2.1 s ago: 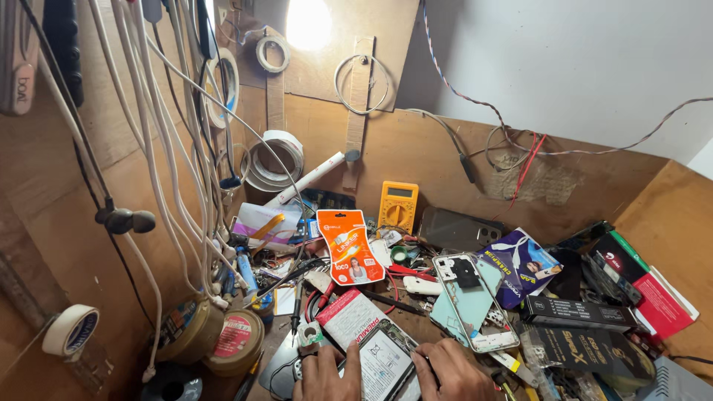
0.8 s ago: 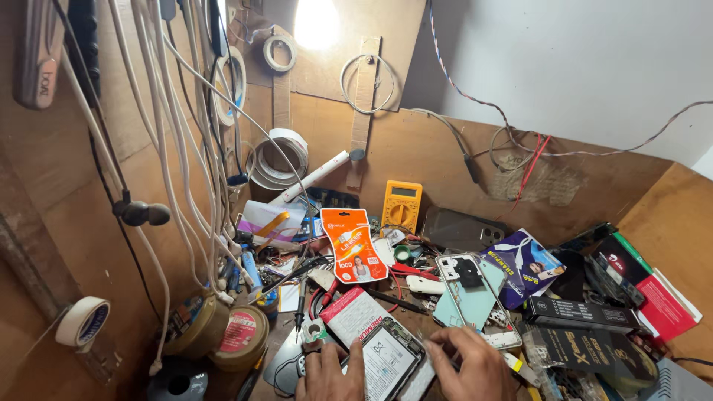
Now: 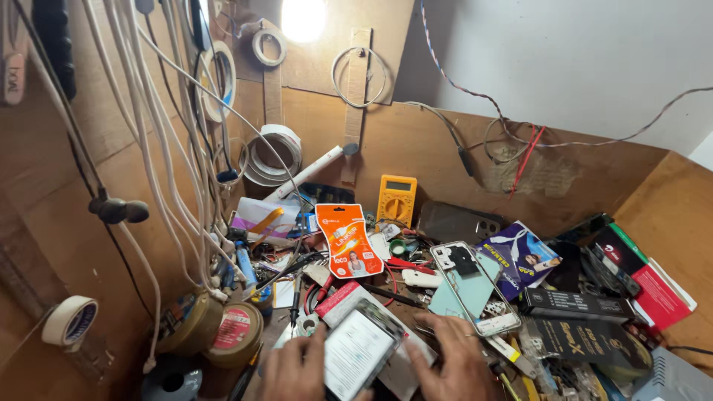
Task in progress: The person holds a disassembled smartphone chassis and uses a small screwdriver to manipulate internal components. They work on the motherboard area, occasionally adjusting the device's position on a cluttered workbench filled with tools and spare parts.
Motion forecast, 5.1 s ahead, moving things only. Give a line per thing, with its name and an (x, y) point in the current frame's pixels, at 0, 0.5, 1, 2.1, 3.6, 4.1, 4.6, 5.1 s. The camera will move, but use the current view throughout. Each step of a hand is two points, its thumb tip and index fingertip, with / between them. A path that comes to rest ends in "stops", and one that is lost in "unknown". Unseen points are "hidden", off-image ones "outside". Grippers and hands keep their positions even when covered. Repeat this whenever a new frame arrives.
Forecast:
opened smartphone chassis with battery: (356, 351) (338, 318) (390, 348) (404, 348) stops
flat red and white box: (377, 334) (395, 356) (426, 381) stops
left hand: (363, 383)/(319, 325) (342, 360)/(300, 279) (379, 393)/(364, 299) (394, 388)/(380, 313) (392, 388)/(377, 323) (392, 389)/(376, 323) (392, 388)/(377, 323) (391, 385)/(376, 309)
right hand: (408, 353)/(424, 317) (417, 396)/(410, 319) (478, 336)/(481, 311) (446, 332)/(446, 338) (436, 334)/(447, 336) (435, 333)/(445, 339) (436, 335)/(446, 342) (477, 322)/(491, 327)

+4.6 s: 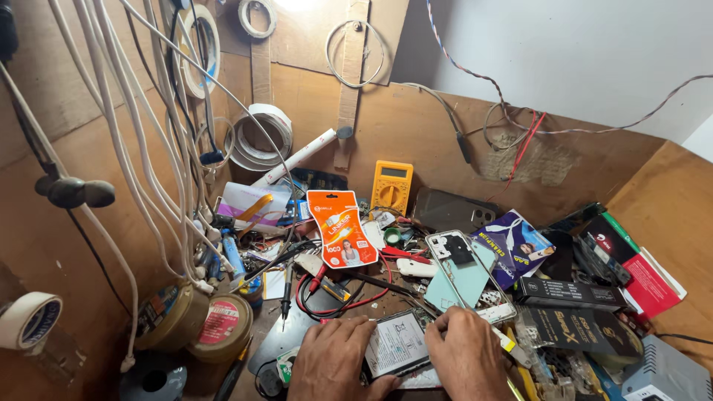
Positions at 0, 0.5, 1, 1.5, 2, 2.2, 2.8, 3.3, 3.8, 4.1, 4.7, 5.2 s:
small yellow-green screwdriver: hidden hidden (496, 377) (500, 363) (491, 298) (465, 293) (461, 298) (457, 296) (451, 294) (449, 293) (454, 288) (449, 295)
left hand: (388, 387)/(372, 318) (387, 384)/(371, 304) (386, 397)/(375, 306) (396, 391)/(377, 304) (396, 385)/(376, 309) (389, 382)/(374, 314) (366, 350)/(376, 315) (390, 361)/(381, 310) (403, 390)/(376, 315) stops
right hand: (433, 330)/(443, 336) (476, 316)/(489, 320) (501, 372)/(514, 369) (507, 371)/(513, 368) (490, 298)/(506, 272) (463, 296)/(491, 254) (457, 303)/(482, 267) (446, 301)/(471, 266) (438, 303)/(461, 262) (431, 306)/(461, 260) (440, 302)/(466, 259) (448, 289)/(460, 259)

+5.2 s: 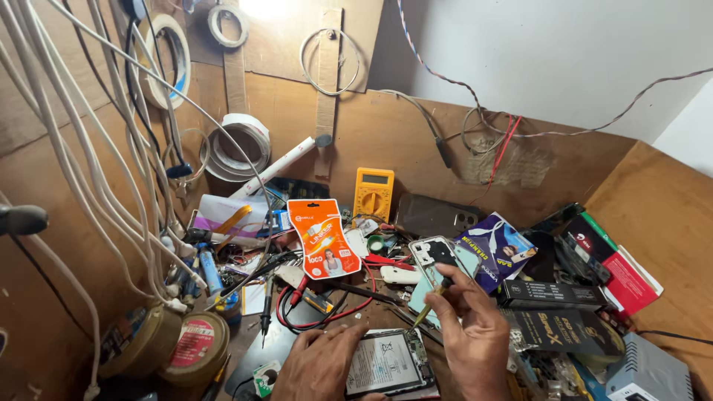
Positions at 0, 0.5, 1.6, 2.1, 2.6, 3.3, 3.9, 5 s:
small yellow-green screwdriver: (431, 303) (425, 300) (428, 302) (425, 297) (448, 293) (418, 318) (416, 318) (438, 338)
right hand: (429, 296)/(441, 265) (423, 300)/(431, 264) (425, 294)/(434, 261) (421, 302)/(435, 260) (446, 294)/(464, 251) (410, 334)/(419, 323) (415, 329)/(427, 330) (420, 354)/(434, 352)

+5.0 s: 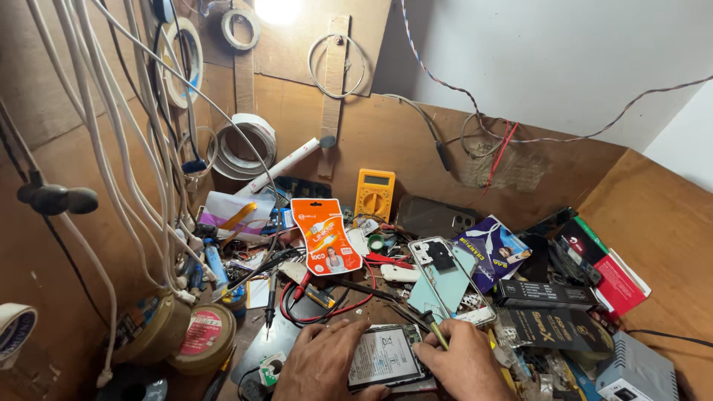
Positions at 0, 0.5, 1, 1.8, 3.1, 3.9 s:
small yellow-green screwdriver: (438, 333) (443, 331) (455, 325) (433, 321) (431, 327) (447, 319)
small circuit board: (416, 338) (416, 339) (425, 334) (397, 305) (397, 314) (408, 317)
left hand: (380, 398)/(364, 317) (382, 397)/(364, 319) (365, 352)/(372, 309) (377, 299)/(382, 291) (381, 311)/(387, 298) (391, 299)/(396, 315)
right hand: (420, 349)/(434, 347) (425, 345)/(433, 347) (432, 332)/(434, 341) (406, 320)/(416, 301) (407, 323)/(414, 313) (427, 315)/(427, 317)

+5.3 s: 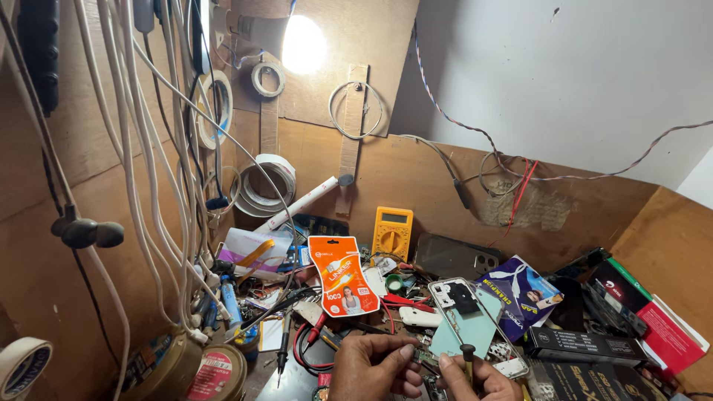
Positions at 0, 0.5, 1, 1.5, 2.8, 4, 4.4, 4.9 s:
left hand: (409, 349)/(416, 345) (408, 349)/(415, 347) (408, 350)/(415, 348) (407, 349)/(414, 347) (412, 351)/(414, 351) (403, 350)/(406, 334) stops

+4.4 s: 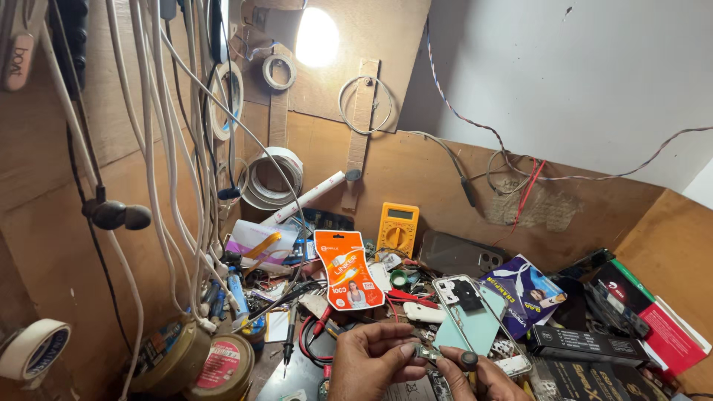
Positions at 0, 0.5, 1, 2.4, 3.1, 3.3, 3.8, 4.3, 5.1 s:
small yellow-green screwdriver: (470, 371) (469, 370) (467, 370) (467, 372) (462, 374) (456, 377) (514, 345) (479, 363) hidden
small circuit board: (428, 353) (427, 353) (428, 352) (427, 351) (429, 353) (426, 351) (407, 330) (417, 340) (432, 351)
left hand: (409, 346)/(412, 331) (408, 349)/(411, 330) (409, 347)/(411, 329) (407, 348)/(407, 324) (414, 338)/(417, 330) (417, 337)/(415, 331) (393, 318)/(402, 319) (407, 335)/(407, 334) (422, 340)/(426, 343)
right hand: (443, 358)/(451, 349) (444, 361)/(448, 350) (441, 359)/(446, 347) (441, 360)/(449, 356) (440, 359)/(444, 359) (433, 365)/(437, 363) (511, 351)/(500, 339) (477, 378)/(486, 361) (442, 362)/(444, 359)

